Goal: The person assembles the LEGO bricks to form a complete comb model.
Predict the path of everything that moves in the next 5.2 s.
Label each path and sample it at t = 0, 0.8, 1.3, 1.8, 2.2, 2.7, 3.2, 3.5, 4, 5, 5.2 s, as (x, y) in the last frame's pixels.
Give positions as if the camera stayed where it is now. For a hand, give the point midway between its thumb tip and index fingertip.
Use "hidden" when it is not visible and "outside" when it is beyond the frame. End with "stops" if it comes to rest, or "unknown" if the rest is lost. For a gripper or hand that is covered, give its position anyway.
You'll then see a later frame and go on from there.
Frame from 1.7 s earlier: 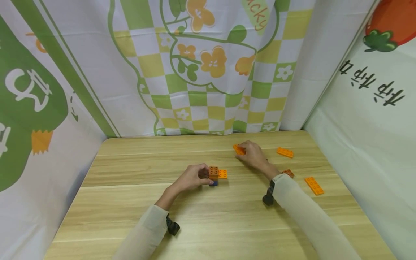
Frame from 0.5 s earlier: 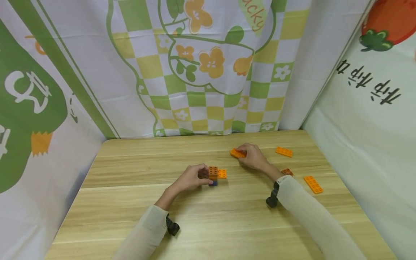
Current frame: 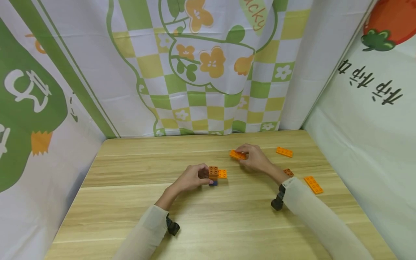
orange 2x4 LEGO plate: (238, 155) (233, 158) (227, 163) (222, 167) (219, 169) stops
right hand: (239, 155) (235, 158) (229, 163) (224, 168) (221, 169) (218, 169) (217, 169) (217, 170) (217, 170) (227, 168) (230, 169)

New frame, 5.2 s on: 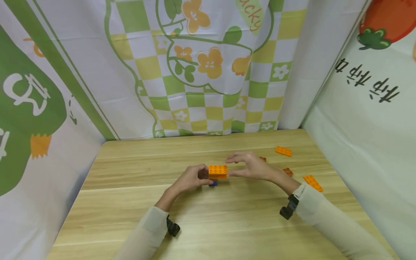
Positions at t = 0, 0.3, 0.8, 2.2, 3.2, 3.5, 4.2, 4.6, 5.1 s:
brown 2x2 LEGO brick: (263, 160) (263, 160) (263, 160) (262, 161) (260, 162) (257, 161) (247, 161) (241, 162) (234, 165)
right hand: (230, 169) (236, 167) (248, 166) (262, 161) (261, 161) (258, 161) (249, 162) (244, 163) (237, 165)

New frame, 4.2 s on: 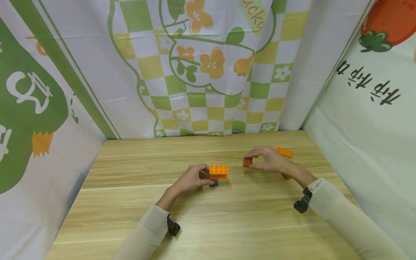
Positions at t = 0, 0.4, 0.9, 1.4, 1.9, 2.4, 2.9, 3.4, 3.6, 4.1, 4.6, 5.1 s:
brown 2x2 LEGO brick: (248, 162) (242, 162) (235, 165) (227, 165) (221, 166) (217, 167) (214, 167) stops
right hand: (249, 162) (245, 163) (238, 165) (230, 166) (223, 167) (219, 168) (216, 168) stops

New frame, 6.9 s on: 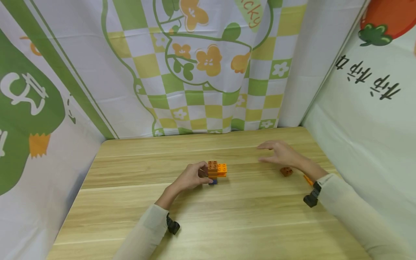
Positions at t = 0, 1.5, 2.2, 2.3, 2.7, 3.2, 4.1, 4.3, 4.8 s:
orange 2x4 LEGO plate: hidden (284, 149) (282, 152) (282, 152) (281, 154) (279, 155) (270, 153) (267, 153) (259, 154)
right hand: (260, 154) (281, 149) (281, 152) (281, 153) (281, 155) (278, 155) (269, 154) (266, 154) (258, 155)

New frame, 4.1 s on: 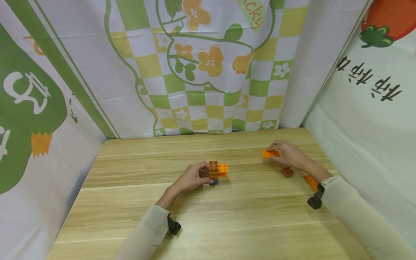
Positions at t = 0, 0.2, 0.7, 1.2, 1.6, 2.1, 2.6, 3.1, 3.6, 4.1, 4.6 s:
orange 2x4 LEGO plate: (271, 153) (267, 153) (260, 155) (253, 157) (247, 159) (238, 161) (227, 162) (221, 163) stops
right hand: (270, 154) (267, 155) (258, 156) (252, 158) (246, 161) (237, 164) (227, 165) (221, 165) (217, 166) stops

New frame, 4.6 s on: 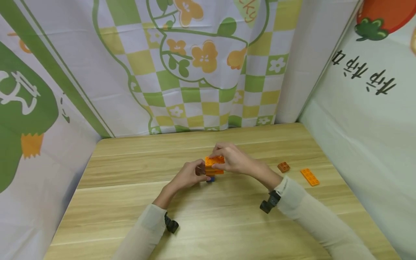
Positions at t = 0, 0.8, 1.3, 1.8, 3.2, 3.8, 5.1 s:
brown 2x2 LEGO brick: (283, 167) (283, 167) hidden hidden (283, 166) (282, 167) (261, 161)
right hand: (213, 163) (223, 162) (240, 160) (258, 160) (283, 166) (283, 167) (263, 162)

